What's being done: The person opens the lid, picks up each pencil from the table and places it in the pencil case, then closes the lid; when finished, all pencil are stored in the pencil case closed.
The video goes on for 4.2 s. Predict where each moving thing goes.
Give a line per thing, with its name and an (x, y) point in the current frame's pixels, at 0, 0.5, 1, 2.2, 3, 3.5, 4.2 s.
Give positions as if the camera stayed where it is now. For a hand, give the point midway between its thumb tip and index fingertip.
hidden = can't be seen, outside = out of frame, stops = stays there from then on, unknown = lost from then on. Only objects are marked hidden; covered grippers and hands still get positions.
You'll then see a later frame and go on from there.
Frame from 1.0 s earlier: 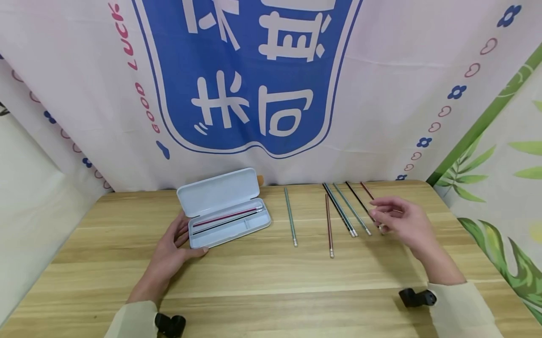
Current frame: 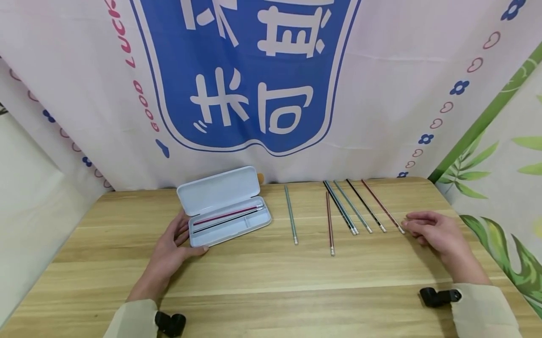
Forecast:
red striped pencil: (383, 207) (382, 206) (378, 206) (379, 204) (332, 183) (291, 192) (269, 203)
right hand: (396, 219) (395, 223) (390, 227) (389, 226) (352, 203) (317, 200) (291, 198)

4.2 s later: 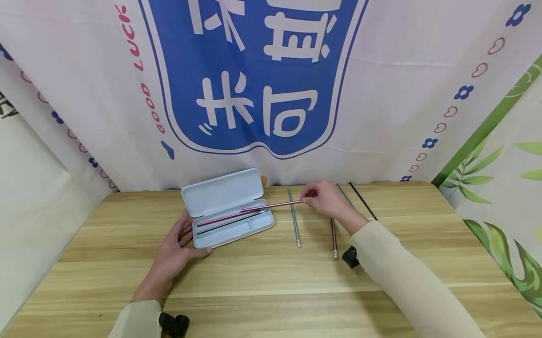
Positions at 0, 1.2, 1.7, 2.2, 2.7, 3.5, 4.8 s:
red striped pencil: (273, 206) (231, 217) stops
right hand: (295, 200) (251, 205) (250, 208) (257, 202) (301, 191) (369, 212) (375, 230)

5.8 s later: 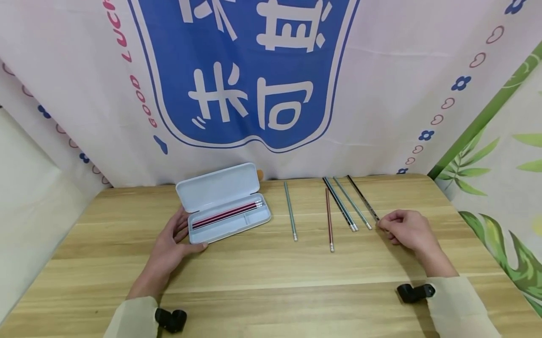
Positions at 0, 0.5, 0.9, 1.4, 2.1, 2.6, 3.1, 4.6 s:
black striped pencil: (365, 201) (367, 189) (365, 185) (324, 180) (261, 191) (244, 199) (231, 205) (226, 211)
right hand: (372, 224) (374, 212) (373, 210) (344, 202) (289, 185) (269, 187) (254, 192) (320, 185)

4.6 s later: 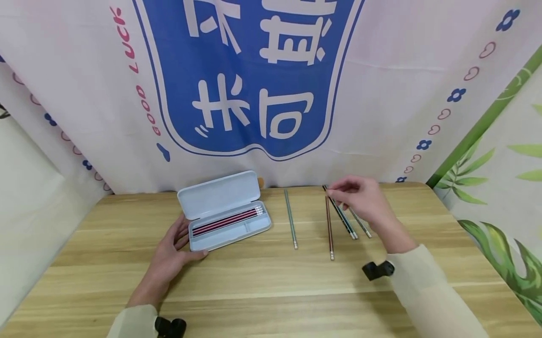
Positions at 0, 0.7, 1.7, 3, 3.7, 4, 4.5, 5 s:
teal striped pencil: (356, 215) (356, 215) (351, 210) (357, 210) (358, 198) (341, 198) (298, 196) (263, 202)
right hand: (321, 192) (357, 224) (357, 231) (364, 233) (364, 225) (351, 224) (320, 212) (290, 201)

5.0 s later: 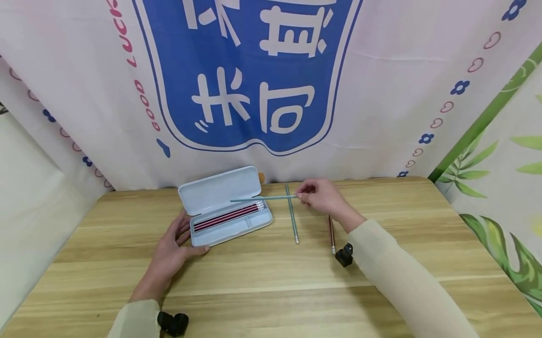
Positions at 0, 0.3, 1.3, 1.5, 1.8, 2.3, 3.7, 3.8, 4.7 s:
teal striped pencil: (264, 198) (260, 202) (230, 209) stops
right hand: (291, 196) (284, 195) (254, 197) (253, 197) (251, 198) (251, 198) (323, 200) (332, 204) (346, 222)

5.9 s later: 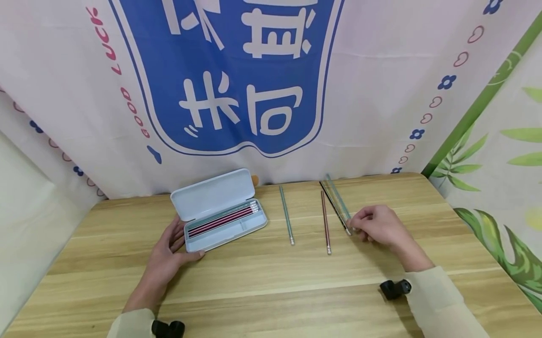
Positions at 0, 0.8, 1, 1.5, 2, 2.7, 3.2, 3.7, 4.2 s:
teal striped pencil: (340, 200) (325, 189) (310, 183) (259, 193) (234, 212) (222, 220) (221, 224) stops
right hand: (343, 224) (332, 214) (324, 209) (287, 197) (260, 202) (245, 209) (241, 213) (241, 213) (246, 208)

